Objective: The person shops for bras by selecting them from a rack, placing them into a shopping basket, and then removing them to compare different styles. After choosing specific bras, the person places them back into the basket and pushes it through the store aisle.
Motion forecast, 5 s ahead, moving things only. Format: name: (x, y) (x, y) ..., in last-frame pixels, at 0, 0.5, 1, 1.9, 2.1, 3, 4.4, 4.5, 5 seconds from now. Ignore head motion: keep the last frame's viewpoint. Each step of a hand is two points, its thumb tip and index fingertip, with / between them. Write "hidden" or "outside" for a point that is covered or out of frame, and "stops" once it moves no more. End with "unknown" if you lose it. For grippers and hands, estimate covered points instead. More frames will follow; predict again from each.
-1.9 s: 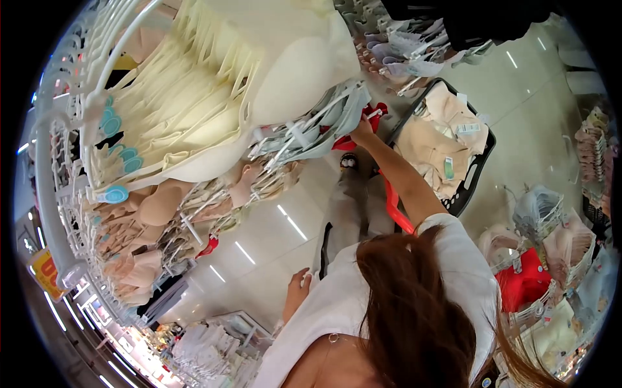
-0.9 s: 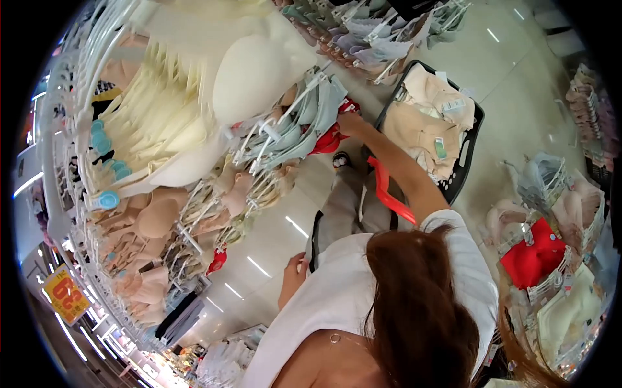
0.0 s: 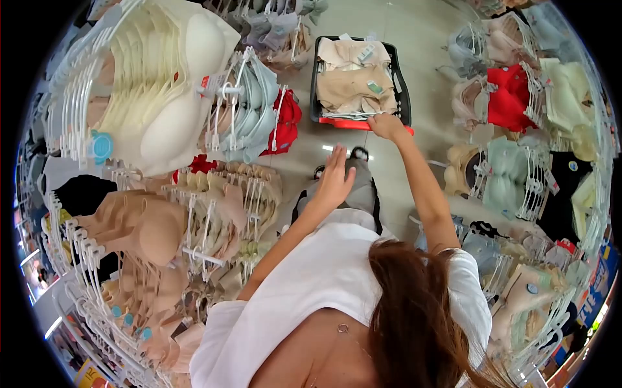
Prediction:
black shopping basket with red handle: (360, 83) (354, 135) (344, 174) (338, 184) (339, 185) (339, 186) (339, 185) (339, 185) (339, 196)
tan seamless bra on hanger: (356, 90) (356, 90) (336, 166) (340, 153) (346, 137) (350, 150) (353, 148) stops
pale pink bra on hanger: hidden hidden hidden (336, 201) (336, 201) (335, 190) (333, 180) stops
left hand: (352, 168)/(343, 147) (356, 199)/(352, 190) (338, 246)/(336, 243) (335, 255)/(333, 251) stops
right hand: (368, 118)/(375, 124) (346, 204)/(351, 203) (346, 204)/(344, 197) (365, 180)/(364, 177) (362, 186)/(364, 180) (346, 213)/(343, 209) (333, 205)/(335, 202) (335, 205)/(337, 202) (348, 206)/(347, 197)

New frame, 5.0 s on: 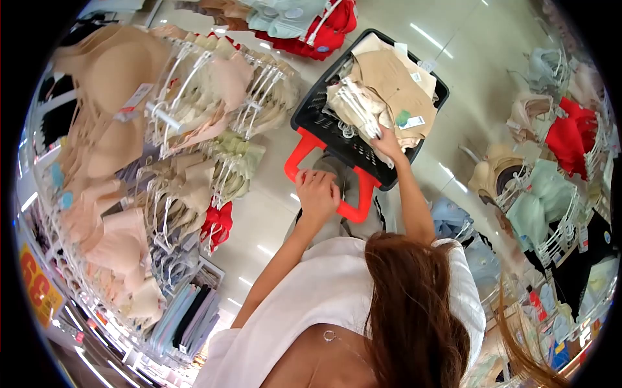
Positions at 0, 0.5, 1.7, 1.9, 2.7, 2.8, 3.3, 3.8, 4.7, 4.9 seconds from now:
black shopping basket with red handle: (371, 109) (358, 136) (326, 165) (250, 232) stops
tan seamless bra on hanger: (394, 87) (436, 122) (376, 287) (327, 333) (187, 297) (168, 295) (139, 279) (144, 258) (155, 256) (159, 252)
pale pink bra on hanger: (364, 102) (423, 136) (363, 290) (330, 326) (184, 317) (171, 312) (140, 287) (142, 275) (153, 276) (158, 277)
cream bra on hanger: (355, 109) (408, 127) (370, 213) (334, 235) (204, 308) (191, 311) (153, 294) (161, 270) (176, 266) (188, 267)
left hand: (332, 183)/(333, 179) (332, 183)/(331, 182) (284, 183)/(292, 176) (187, 232)/(193, 227) (171, 266)/(156, 265) (152, 263)/(134, 265) (122, 254)/(108, 256) (148, 249)/(138, 240) (153, 240)/(131, 227) (162, 232)/(141, 223)
right hand: (371, 138)/(373, 128) (458, 107)/(463, 106) (522, 217)/(574, 165) (509, 262)/(589, 181) (191, 303)/(159, 292) (166, 300)/(135, 289) (128, 288)/(113, 274) (148, 261)/(136, 250) (164, 249)/(151, 230) (167, 238)/(158, 217)

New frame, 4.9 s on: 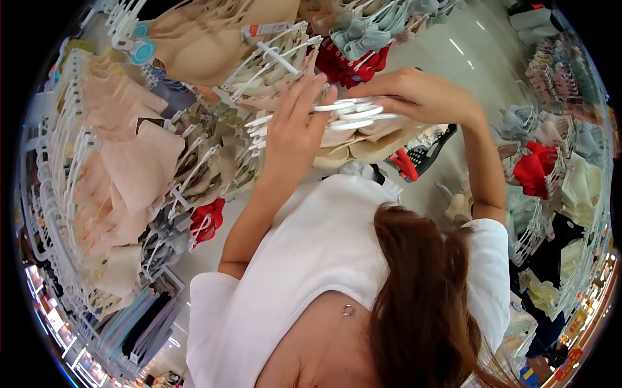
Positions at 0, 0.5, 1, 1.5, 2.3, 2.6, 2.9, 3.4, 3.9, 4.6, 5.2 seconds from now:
tan seamless bra on hanger: (340, 121) (323, 92) (302, 95) (259, 43) (243, 56) stops
pale pink bra on hanger: (345, 136) (360, 122) (368, 121) (367, 117) (317, 128) (336, 132) (345, 119) (371, 62) (303, 88) (292, 89) (292, 89)
cream bra on hanger: (350, 151) (357, 150) (377, 154) (371, 142) (324, 144) (333, 150) (340, 159) (302, 162) (294, 178) (293, 177) (298, 173)
left hand: (324, 117)/(334, 89) (340, 144)/(350, 116) (374, 153)/(382, 139) (348, 150)/(353, 138) (289, 140)/(293, 123) (306, 138)/(311, 121) (311, 142)/(314, 125) (268, 191)/(272, 174) (263, 213)/(267, 196) (271, 203)/(275, 183) (284, 194)/(289, 176)
right hand: (375, 107)/(353, 95) (358, 74)/(356, 63) (322, 30)/(310, 24) unknown

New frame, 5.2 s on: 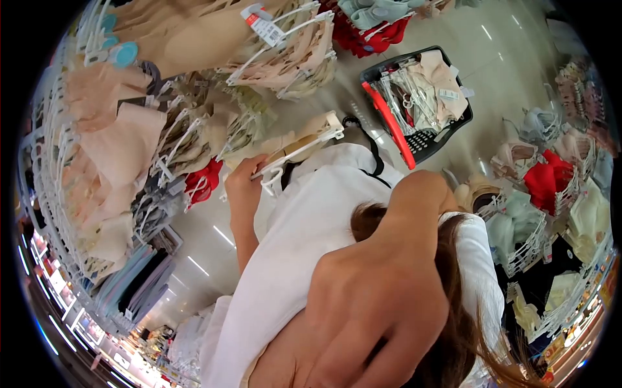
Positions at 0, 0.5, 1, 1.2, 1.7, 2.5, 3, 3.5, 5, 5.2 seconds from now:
black shopping basket with red handle: (418, 105) (418, 105) (422, 92) (419, 91) (428, 93) (412, 112) (364, 134) (328, 164) (260, 226) (262, 226)
cream bra on hanger: (292, 144) (310, 135) (311, 92) (307, 98) (318, 88) stops
left hand: (259, 174)/(263, 157) (302, 139)/(305, 131) (316, 87)/(313, 92) (310, 81)/(307, 85) (344, 90)/(338, 80) (392, 161)/(397, 143) (332, 187)/(341, 168) (296, 221)/(308, 207) (222, 252)/(223, 247) (226, 258)/(225, 251)
right hand: outside (420, 103)/(418, 96) (392, 140)/(401, 136) (392, 140)/(401, 136) (393, 139)/(401, 138) (384, 146)/(389, 149) (328, 170)/(334, 170) (311, 201)/(318, 197) (225, 259)/(230, 255) (227, 263)/(231, 258)

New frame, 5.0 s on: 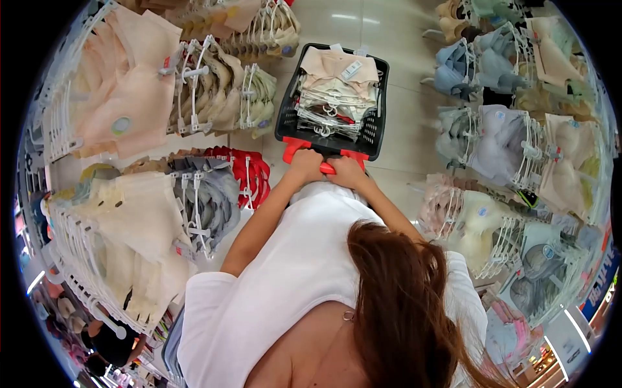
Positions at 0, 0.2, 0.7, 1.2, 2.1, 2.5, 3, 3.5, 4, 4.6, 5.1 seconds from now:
black shopping basket with red handle: (332, 102) (333, 106) (334, 108) (333, 109) (331, 95) (345, 64) stops
peach seamless bra on hanger: (338, 68) (338, 68) (338, 68) (334, 67) (348, 41) (320, 39) (250, 64) (283, 25) outside (142, 65) (152, 84)
olive beige bra on hanger: hidden hidden hidden (328, 86) (348, 57) (316, 56) (240, 81) (274, 54) (230, 107) (213, 119) (219, 116)
pale yellow-green bra on hanger: hidden hidden hidden (327, 96) (348, 78) (328, 77) (251, 101) (275, 76) (244, 126) (232, 138) (236, 133)
left hand: (318, 171)/(315, 166) (328, 175)/(321, 168) (327, 175)/(327, 161) (330, 171)/(325, 161) (329, 149)/(326, 143) (300, 68)/(314, 55) (207, 55)/(231, 22) (211, 68)/(236, 39) (190, 150)/(199, 121) (199, 162)/(203, 132) (188, 155)/(190, 129)
right hand: (328, 175)/(330, 168) (334, 178)/(334, 170) (343, 120)/(344, 113) (339, 98)/(338, 91) (370, 48)/(384, 42) (339, 48)/(352, 36) (300, 43)/(294, 40) outside unknown

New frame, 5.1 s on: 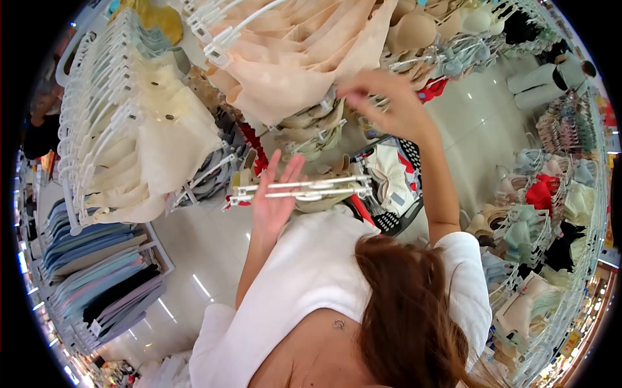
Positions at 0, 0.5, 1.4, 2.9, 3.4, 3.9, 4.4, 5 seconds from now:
olive beige bra on hanger: (311, 186) (316, 150) (311, 124) (329, 119) stops
pale yellow-green bra on hanger: (303, 199) (318, 189) (307, 191) (323, 153) (336, 143) (348, 135) (344, 132) (341, 142)
left hand: (261, 171)/(279, 151) (294, 155)/(307, 134) (276, 188)/(292, 168) (250, 240)/(256, 236) (264, 253)/(273, 250) (259, 248)/(266, 246) (265, 245)/(269, 244) (290, 215)/(293, 213)
right hand: (355, 107)/(344, 87) (347, 162)/(343, 144) (327, 107)/(323, 97) (324, 153)/(319, 147) (326, 139)/(324, 131) (324, 147)/(323, 137) (319, 137)/(319, 127) (354, 176)/(354, 167)

